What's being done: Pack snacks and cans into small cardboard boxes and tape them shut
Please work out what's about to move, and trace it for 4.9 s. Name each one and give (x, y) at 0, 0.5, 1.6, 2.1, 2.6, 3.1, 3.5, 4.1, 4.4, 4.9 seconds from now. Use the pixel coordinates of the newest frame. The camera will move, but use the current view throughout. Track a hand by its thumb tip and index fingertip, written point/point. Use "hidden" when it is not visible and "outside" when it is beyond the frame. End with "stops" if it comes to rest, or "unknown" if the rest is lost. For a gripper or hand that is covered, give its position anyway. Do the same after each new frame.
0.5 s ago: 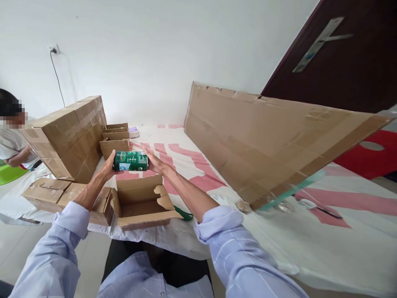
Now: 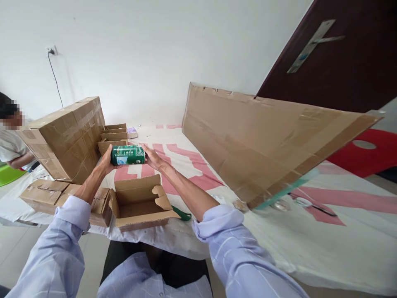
green can: (128, 155) (128, 133) (105, 151) stops
small cardboard box: (140, 203) (140, 203) (122, 166) (117, 154) (123, 150) stops
small cardboard box: (93, 204) (93, 204) (93, 204) (93, 204) (93, 204) (94, 205) (132, 206) stops
green utility knife: (182, 214) (182, 214) (182, 214) (182, 214) (182, 214) (182, 214) (167, 209) (161, 193) (137, 200) (137, 198)
left hand: (112, 142)/(118, 149) (116, 144)/(109, 117) (113, 153)/(112, 154) (127, 169)/(126, 167) unknown

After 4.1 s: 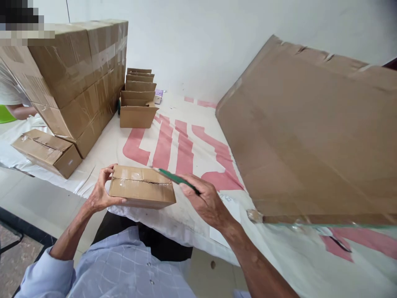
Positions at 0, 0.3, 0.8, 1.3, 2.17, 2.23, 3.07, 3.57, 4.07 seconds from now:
small cardboard box: (142, 186) (140, 187) (141, 187) (142, 185) (140, 182) (140, 185) (141, 189) (156, 186) (156, 186)
green utility knife: (177, 179) (147, 182) (146, 179) (190, 186) hidden hidden hidden hidden hidden
left hand: (126, 201)/(115, 173) (127, 202)/(115, 177) (126, 201)/(114, 176) (126, 201)/(118, 176) (123, 207)/(114, 161) (121, 208)/(114, 161) (112, 216)/(108, 167) (132, 213)/(126, 171) (134, 213)/(129, 171)
right hand: (180, 183)/(171, 179) (148, 184)/(141, 184) (149, 179)/(148, 184) (192, 190)/(191, 189) (154, 198)/(152, 199) (157, 205)/(154, 210) (148, 222)/(143, 200) (183, 206)/(171, 201) (175, 210)/(170, 200)

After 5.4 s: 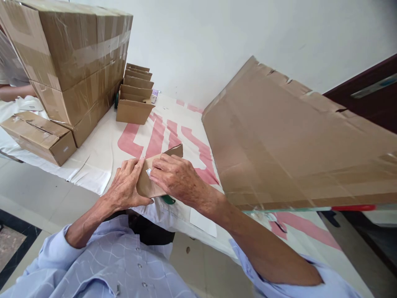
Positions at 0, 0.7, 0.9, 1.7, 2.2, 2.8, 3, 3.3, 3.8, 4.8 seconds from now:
small cardboard box: (158, 175) (157, 176) (157, 176) (151, 167) (137, 162) (134, 163) (134, 165) (118, 160) (125, 166) (140, 180)
red snack bag: (159, 173) (159, 173) (159, 173) (159, 173) (159, 173) (159, 173) (159, 173) hidden hidden (137, 180)
small white label sticker: (149, 172) (148, 172) (149, 172) (228, 145) (216, 190) (209, 186) (208, 187) (206, 190) (207, 189) hidden
left hand: (149, 201)/(148, 159) (149, 202)/(147, 162) (149, 200)/(149, 162) (132, 188)/(127, 153) (117, 182)/(118, 152) (116, 183)/(116, 153) (115, 182)/(114, 154) (96, 179)/(97, 167) unknown
right hand: (153, 172)/(155, 177) (151, 169)/(153, 178) (152, 168)/(155, 177) (234, 148)/(229, 154) (216, 192)/(211, 192) (211, 188)/(206, 189) (208, 190)/(204, 192) (206, 193)/(202, 194) (207, 190)/(204, 186) (149, 177)/(147, 184)

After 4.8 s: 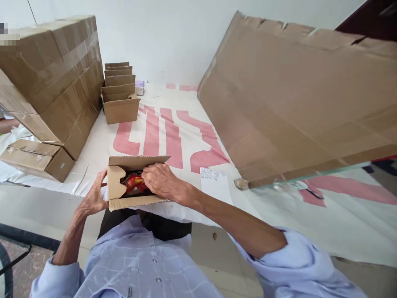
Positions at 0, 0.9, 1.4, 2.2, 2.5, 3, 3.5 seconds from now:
red snack bag: (135, 183) (136, 147) (146, 153) (131, 121) (132, 127) (131, 130) (130, 114)
left hand: (119, 203)/(111, 166) (124, 158)/(122, 143) (126, 159)/(130, 148) (121, 119)/(116, 118) (124, 125)/(117, 122) (124, 126)/(119, 125) (125, 112)/(115, 113)
right hand: (147, 177)/(147, 184) (146, 137)/(156, 145) (154, 131)/(145, 143) (150, 120)/(148, 112) (145, 128)/(145, 120) (142, 132)/(142, 125) (142, 113)/(147, 107)

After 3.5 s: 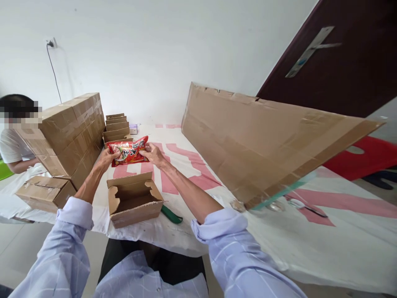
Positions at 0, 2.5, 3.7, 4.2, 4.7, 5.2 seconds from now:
small cardboard box: (45, 193) (45, 193) (56, 192) (80, 201) (139, 204) (139, 206)
green utility knife: (171, 214) (161, 206) (169, 204) (168, 200) (172, 202) (172, 203)
right hand: (137, 150)/(141, 146) (166, 213)/(163, 209) (170, 209)/(170, 207) (171, 207)/(170, 205) (170, 204)/(170, 203) (175, 208)/(174, 206)

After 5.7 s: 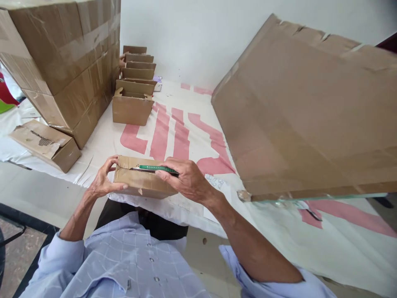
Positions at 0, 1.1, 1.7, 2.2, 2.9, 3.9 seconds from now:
small cardboard box: (144, 177) (144, 173) (146, 167) (148, 165) (149, 173) (149, 172)
green utility knife: (157, 169) (211, 166) (193, 183) (183, 193) stops
left hand: (128, 187)/(120, 167) (127, 185)/(123, 157) (131, 180)/(121, 146) (134, 185)/(123, 148) (135, 182)/(125, 150) (129, 197)/(124, 160)
right hand: (158, 170)/(156, 173) (207, 165)/(207, 165) (176, 178)/(177, 171) (150, 186)/(149, 187) (150, 204)/(149, 204) (167, 189)/(157, 190)

